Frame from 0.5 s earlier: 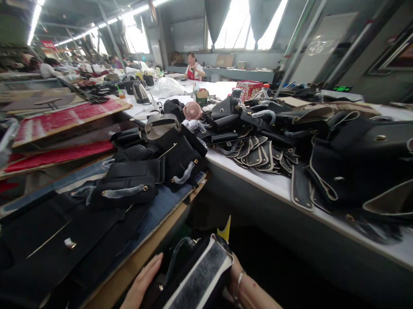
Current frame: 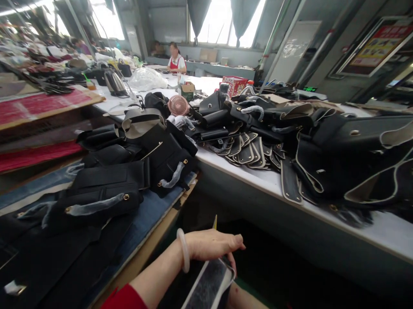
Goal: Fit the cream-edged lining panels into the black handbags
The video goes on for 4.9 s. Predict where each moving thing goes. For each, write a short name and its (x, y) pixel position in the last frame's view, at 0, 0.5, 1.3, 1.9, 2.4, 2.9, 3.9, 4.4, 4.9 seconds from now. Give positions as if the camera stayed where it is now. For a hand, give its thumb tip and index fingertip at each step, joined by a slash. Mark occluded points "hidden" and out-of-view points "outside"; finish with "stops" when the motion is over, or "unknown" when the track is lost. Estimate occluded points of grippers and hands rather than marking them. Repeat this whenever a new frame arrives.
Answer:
black handbag with cream-edged panel: (208, 288) (206, 295) (207, 287) (206, 285) (200, 297) (205, 298) (208, 297) (212, 278) (211, 284)
yellow plastic scraper: hidden hidden (243, 278) (237, 277) (220, 286) (253, 257) hidden hidden hidden
left hand: (246, 238)/(247, 253) (235, 292)/(243, 249) (228, 273)/(235, 225) (222, 270)/(234, 223) (223, 248)/(223, 216) (209, 249)/(214, 244) (210, 250)/(215, 270) (209, 245)/(219, 250) (209, 248)/(220, 260)

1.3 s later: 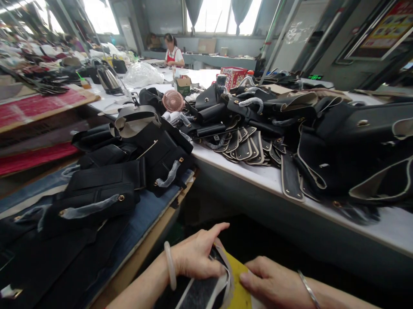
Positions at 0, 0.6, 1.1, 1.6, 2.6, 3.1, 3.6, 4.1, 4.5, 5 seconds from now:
black handbag with cream-edged panel: (199, 292) (198, 290) (192, 302) (196, 303) (199, 303) (204, 283) (202, 290) (199, 293) (203, 285) (204, 281)
yellow plastic scraper: (237, 282) (231, 281) (213, 290) (248, 260) hidden hidden hidden (226, 246) (211, 238) (211, 241)
left hand: (221, 277)/(231, 226) (215, 274)/(229, 223) (216, 252)/(218, 216) (201, 253)/(208, 245) (202, 254)/(208, 273) (201, 249)/(213, 252) (200, 252)/(214, 263) (201, 256)/(205, 278) (197, 255)/(182, 231) (196, 255)/(181, 224)
right hand: (235, 278)/(246, 302) (224, 278)/(246, 305) (213, 280)/outside (234, 270)/(238, 299) unknown

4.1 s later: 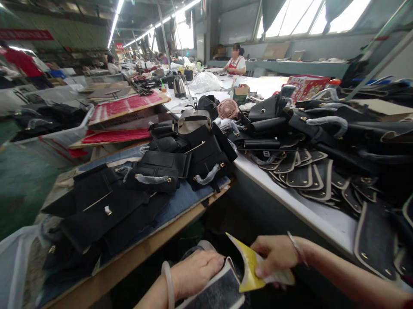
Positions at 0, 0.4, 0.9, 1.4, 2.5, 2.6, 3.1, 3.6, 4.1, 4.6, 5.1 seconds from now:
black handbag with cream-edged panel: (216, 292) (220, 288) (222, 284) (222, 286) outside outside outside outside outside outside outside
yellow plastic scraper: (253, 268) (237, 250) (237, 254) (239, 257) (240, 296) (237, 297) outside (289, 252) (252, 245) (221, 260) (195, 272)
left hand: (225, 260)/(224, 283) (221, 258)/(210, 230) (220, 257)/(211, 223) (225, 257)/(229, 253) (224, 266)/(234, 277) (222, 256)/(236, 274) (228, 269)/(234, 261) (229, 264)/(234, 262) (228, 264)/(229, 281) (222, 264)/(223, 270) outside
right hand: (259, 274)/(263, 277) (222, 230)/(238, 235) (218, 236)/(233, 236) (218, 240)/(233, 239) (222, 257)/(239, 267) (222, 259)/(238, 270) (239, 272)/(253, 291) (268, 253)/(263, 263) (228, 240)/(225, 242) unknown

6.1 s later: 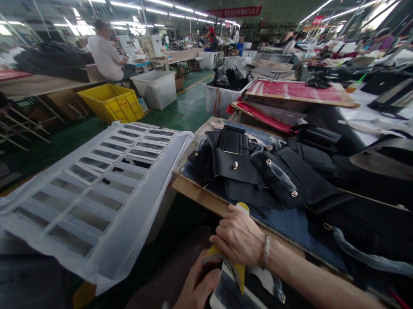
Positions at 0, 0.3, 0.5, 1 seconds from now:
black handbag with cream-edged panel: (243, 299) (241, 294) stops

